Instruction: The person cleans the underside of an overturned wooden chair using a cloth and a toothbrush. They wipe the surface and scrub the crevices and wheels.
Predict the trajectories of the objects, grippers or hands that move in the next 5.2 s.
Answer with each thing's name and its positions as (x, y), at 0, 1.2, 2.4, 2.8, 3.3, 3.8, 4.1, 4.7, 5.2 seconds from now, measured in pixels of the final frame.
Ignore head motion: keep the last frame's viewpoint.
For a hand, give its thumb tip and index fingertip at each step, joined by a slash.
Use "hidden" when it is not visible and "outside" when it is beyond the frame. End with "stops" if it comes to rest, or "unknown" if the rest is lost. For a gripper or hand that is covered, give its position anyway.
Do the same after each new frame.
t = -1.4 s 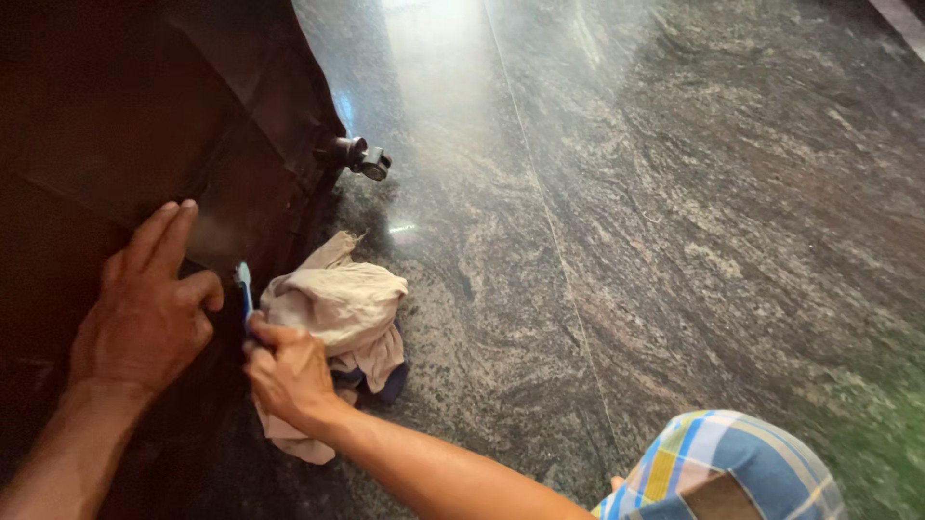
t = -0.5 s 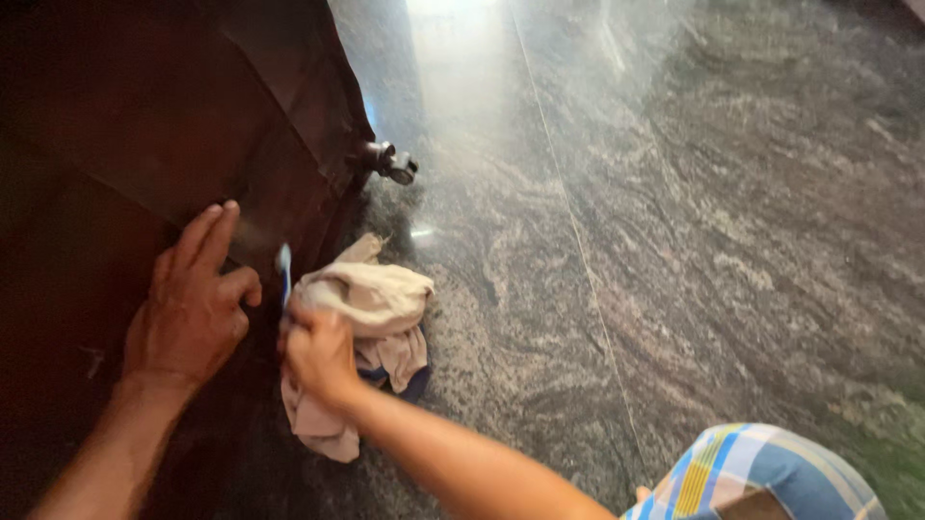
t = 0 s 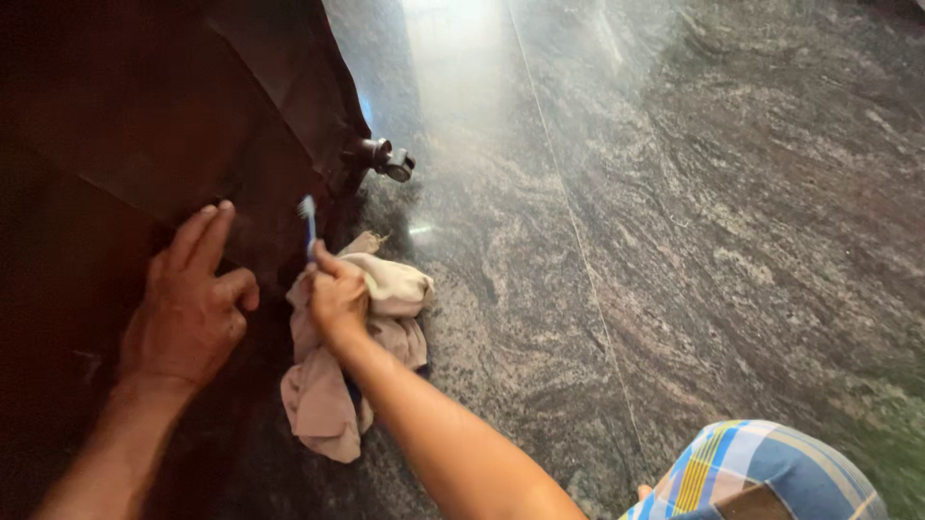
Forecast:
blue and white toothbrush: (311, 243) (301, 261) (277, 253) (274, 303) (290, 304) (237, 276) (246, 276) (284, 278) (293, 261)
left hand: (234, 294)/(240, 303) (243, 306)/(249, 301) (244, 278)/(243, 216) (267, 265)/(223, 188) (280, 271)/(209, 180) (283, 277)/(214, 180) (281, 278)/(215, 181) (253, 250)/(197, 171) (239, 242)/(208, 182)
right hand: (314, 260)/(307, 254) (302, 277)/(292, 265) (281, 295)/(279, 266) (287, 318)/(281, 292) (285, 323)/(278, 302) (256, 327)/(246, 317) (266, 317)/(256, 302) (283, 310)/(276, 296) (300, 287)/(280, 288)

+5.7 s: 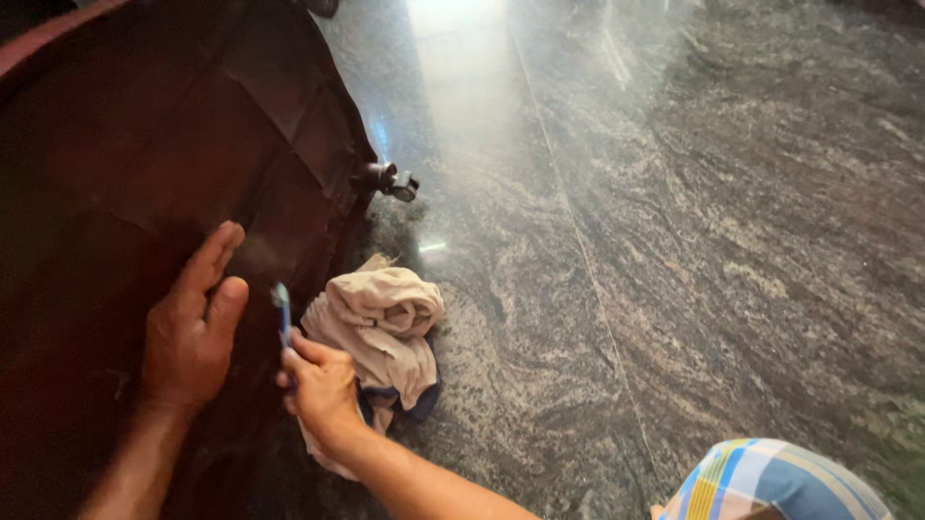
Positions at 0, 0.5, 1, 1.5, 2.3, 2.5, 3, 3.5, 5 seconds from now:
blue and white toothbrush: (286, 329) (283, 343) (256, 370) (240, 429) (190, 391) (152, 434) outside outside outside
dark brown wheeled table (chair): (149, 267) (149, 267) (149, 267) (149, 267) (93, 386) (41, 413) outside outside outside
left hand: (235, 276)/(224, 226) (196, 257)/(229, 228) (239, 280)/(249, 254) (208, 372)/(199, 325) outside outside unknown
right hand: (286, 355)/(277, 334) (283, 365)/(271, 353) (249, 399)/(234, 411) (231, 412)/(214, 406) (179, 412)/(178, 370) (135, 456)/(146, 402) outside outside outside

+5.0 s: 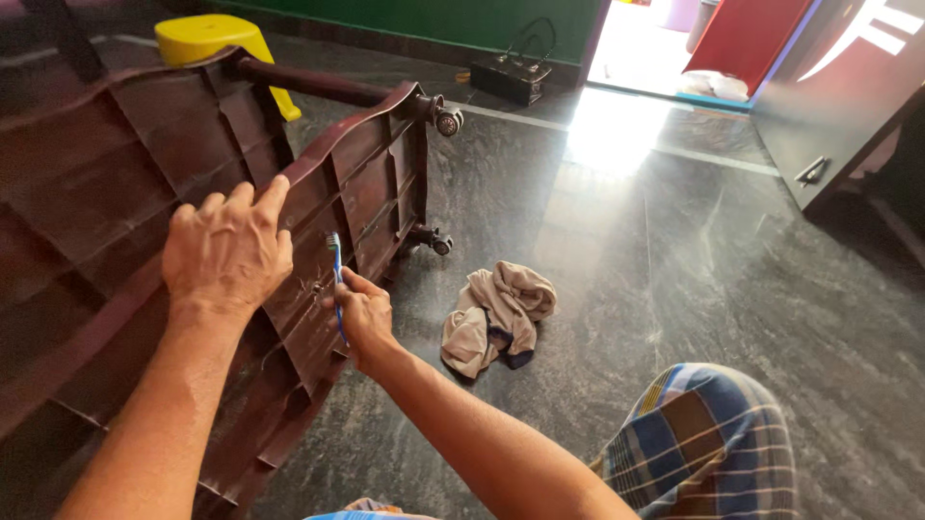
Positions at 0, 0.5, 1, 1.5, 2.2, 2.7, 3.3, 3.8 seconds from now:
blue and white toothbrush: (338, 282) (363, 263) (346, 266) (364, 263) (389, 221) (367, 215) (369, 173) (357, 194)
dark brown wheeled table (chair): (224, 282) (258, 224) (262, 204) (285, 198) (305, 184) (309, 177) (316, 172) (321, 167)
left hand: (281, 226)/(276, 182) (322, 189)/(343, 141) (329, 173)/(352, 154) (329, 167)/(333, 156) (325, 151)/(346, 126) (337, 120)/(339, 112) (358, 89)/(347, 101) (363, 75)/(347, 94)
right hand: (340, 290)/(342, 270) (363, 273)/(368, 257) (356, 282)/(336, 300) (366, 289)/(358, 272) (385, 243)/(390, 226) (366, 227)/(360, 214) (377, 196)/(370, 180) (369, 216)/(361, 201)

